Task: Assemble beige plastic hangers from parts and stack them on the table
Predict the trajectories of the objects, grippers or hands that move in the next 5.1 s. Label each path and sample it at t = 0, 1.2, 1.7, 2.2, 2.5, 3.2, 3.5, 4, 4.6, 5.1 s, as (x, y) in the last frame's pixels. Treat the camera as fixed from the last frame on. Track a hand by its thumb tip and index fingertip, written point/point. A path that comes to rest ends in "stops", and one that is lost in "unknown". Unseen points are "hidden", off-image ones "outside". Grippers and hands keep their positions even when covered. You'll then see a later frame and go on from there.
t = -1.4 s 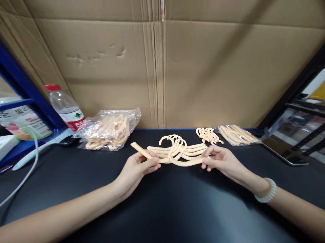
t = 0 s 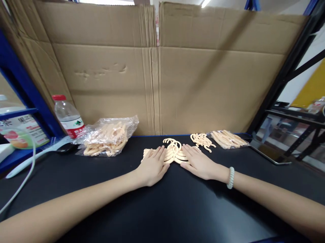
beige plastic hanger body: (174, 159) (171, 149) stops
beige plastic hanger body: (174, 155) (172, 146) stops
beige plastic hanger body: (175, 152) (172, 144) stops
beige plastic hanger body: (175, 150) (172, 143) stops
left hand: (169, 164)/(168, 150) (166, 182)/(175, 179) (164, 184)/(177, 178) (165, 184)/(180, 178) (163, 182)/(179, 177) (161, 181)/(180, 175) (161, 181)/(180, 176) (162, 182)/(180, 180) (157, 165)/(164, 151) (155, 160)/(161, 153)
right hand: (180, 163)/(180, 148) (177, 182)/(175, 185) (177, 178)/(171, 183) (178, 175)/(174, 182) (177, 173)/(174, 180) (180, 171)/(175, 176) (179, 171)/(176, 177) (178, 172)/(175, 181) (203, 134)/(201, 139) (207, 149)/(213, 151)

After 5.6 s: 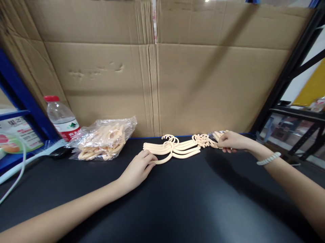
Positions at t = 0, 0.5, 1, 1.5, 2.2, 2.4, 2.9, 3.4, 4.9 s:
beige plastic hanger body: (171, 155) (171, 150) (158, 142) (160, 150) (160, 151) (160, 150) (157, 143) (159, 147) (173, 170)
beige notched hanger end piece: (213, 144) (209, 133) (205, 134) (196, 148) (195, 149) (196, 147) (202, 138) (204, 153) (217, 164)
left hand: (154, 162)/(157, 165) (150, 159)/(150, 159) (145, 159)/(148, 156) (144, 162)/(147, 160) (144, 163)/(147, 161) (145, 162)/(148, 161) (146, 160)/(149, 158) (145, 164)/(148, 162) (144, 161)/(146, 162)
right hand: (217, 146)/(224, 150) (218, 134)/(221, 137) (197, 145)/(199, 146) (194, 151)/(195, 153) (191, 153)/(195, 155) (191, 154)/(194, 154) (195, 146)/(195, 145) (209, 152)/(209, 149) (224, 135)/(218, 135)

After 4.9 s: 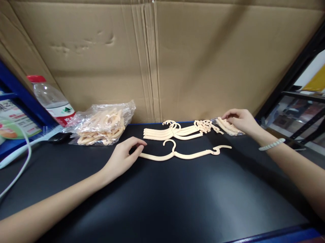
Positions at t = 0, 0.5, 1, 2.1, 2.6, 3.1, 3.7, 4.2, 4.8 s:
beige plastic hanger body: (174, 135) (174, 135) (174, 135) (174, 135) (173, 136) (173, 130) (164, 129) (162, 132) (163, 134)
beige notched hanger end piece: (221, 124) (222, 124) (222, 123) (215, 125) (214, 112) (213, 111) (218, 123) (208, 130) (208, 129)
left hand: (144, 146)/(146, 146) (143, 146)/(146, 146) (143, 146)/(145, 146) (143, 145)/(146, 144) (152, 140)/(153, 139) (154, 134)/(151, 135) (143, 144)/(137, 147) stops
right hand: (228, 120)/(222, 120) (230, 124)/(224, 122) (231, 123)/(226, 123) (219, 128)/(222, 132) (214, 118)/(221, 125) (211, 123)/(212, 126) (206, 133)/(209, 132) (207, 136)/(209, 137) (203, 135)/(206, 140)

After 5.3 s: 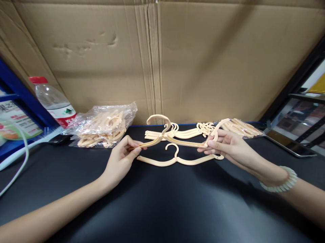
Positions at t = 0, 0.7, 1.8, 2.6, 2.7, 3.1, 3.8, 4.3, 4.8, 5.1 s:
beige plastic hanger body: (162, 136) (162, 134) (180, 162) (180, 165) (180, 165) (182, 165) (177, 150) stops
beige notched hanger end piece: (219, 157) (219, 157) (219, 157) (219, 157) (219, 157) (219, 157) (226, 147) (225, 145) (222, 143) (225, 146)
beige notched hanger end piece: (216, 131) (223, 129) (227, 153) (233, 164) (233, 164) (239, 164) (222, 146) stops
left hand: (143, 147)/(136, 150) (144, 149)/(136, 151) (149, 163)/(151, 167) (146, 168)/(147, 172) (140, 164)/(146, 169) (161, 192)/(172, 165) (152, 163)/(166, 154) (151, 161)/(161, 155) (147, 158)/(157, 155) (145, 158)/(158, 155)
right hand: (207, 142)/(210, 144) (206, 140)/(209, 141) (230, 149)/(231, 146) (235, 165)/(235, 162) (234, 164)/(234, 162) (218, 153)/(212, 151) (189, 159)/(185, 144) (195, 158)/(187, 153) stops

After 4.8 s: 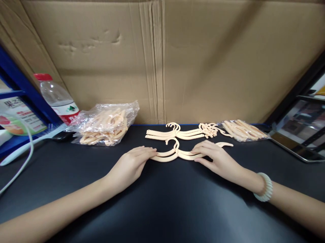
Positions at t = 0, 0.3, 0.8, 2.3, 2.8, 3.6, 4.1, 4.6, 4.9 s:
beige plastic hanger body: (176, 136) (176, 136) (176, 136) (175, 138) (176, 133) (168, 125) (169, 136) stops
beige notched hanger end piece: (225, 145) (228, 148) (228, 154) stops
beige notched hanger end piece: hidden hidden (224, 133) (227, 130) (230, 126) (245, 123) (222, 131) (216, 137) (215, 137)
left hand: (148, 157)/(158, 154) (146, 158)/(159, 155) (149, 157)/(157, 153) (153, 143)/(157, 137) (159, 135)/(160, 137) (152, 141)/(155, 137) (149, 148)/(153, 146) stops
right hand: (196, 157)/(190, 156) (195, 159)/(189, 155) (199, 152)/(193, 149) (232, 130)/(233, 135) (237, 121)/(235, 124) (223, 129)/(226, 131) (216, 138)/(216, 140) (213, 143)/(213, 145) (213, 144)/(215, 147)

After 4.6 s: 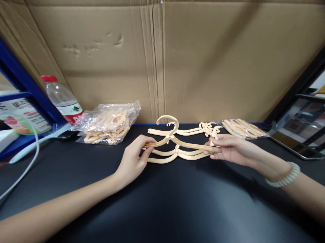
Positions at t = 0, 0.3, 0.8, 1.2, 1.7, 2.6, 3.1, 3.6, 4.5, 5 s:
beige plastic hanger body: (170, 136) (170, 136) (170, 137) (170, 135) (166, 129) (180, 157) (179, 154) stops
beige notched hanger end piece: (227, 150) (227, 150) (227, 150) (227, 150) (227, 150) (227, 150) (227, 150) (223, 141) (219, 142) (218, 142)
beige notched hanger end piece: (223, 144) (223, 144) (223, 144) (223, 144) (223, 144) (223, 144) (223, 144) (219, 139) (217, 139) (216, 139)
beige notched hanger end piece: (215, 134) (214, 134) (215, 132) (219, 130) (223, 129) (228, 156) (222, 150) (231, 151) (228, 151) (226, 151)
left hand: (151, 146)/(155, 145) (151, 146)/(155, 144) (151, 146)/(156, 145) (151, 146)/(155, 144) (152, 145)/(155, 143) (156, 162)/(156, 167) (156, 156)/(159, 157) (156, 157)/(164, 147) (155, 156)/(165, 146) (154, 150)/(163, 143)
right hand: (212, 141)/(213, 143) (212, 142)/(214, 144) (210, 144)/(212, 145) (209, 141)/(210, 140) (210, 136)/(211, 132) (230, 155)/(232, 154) (224, 142)/(224, 145) (199, 162)/(194, 141) (205, 140)/(199, 132) (220, 131)/(214, 129)

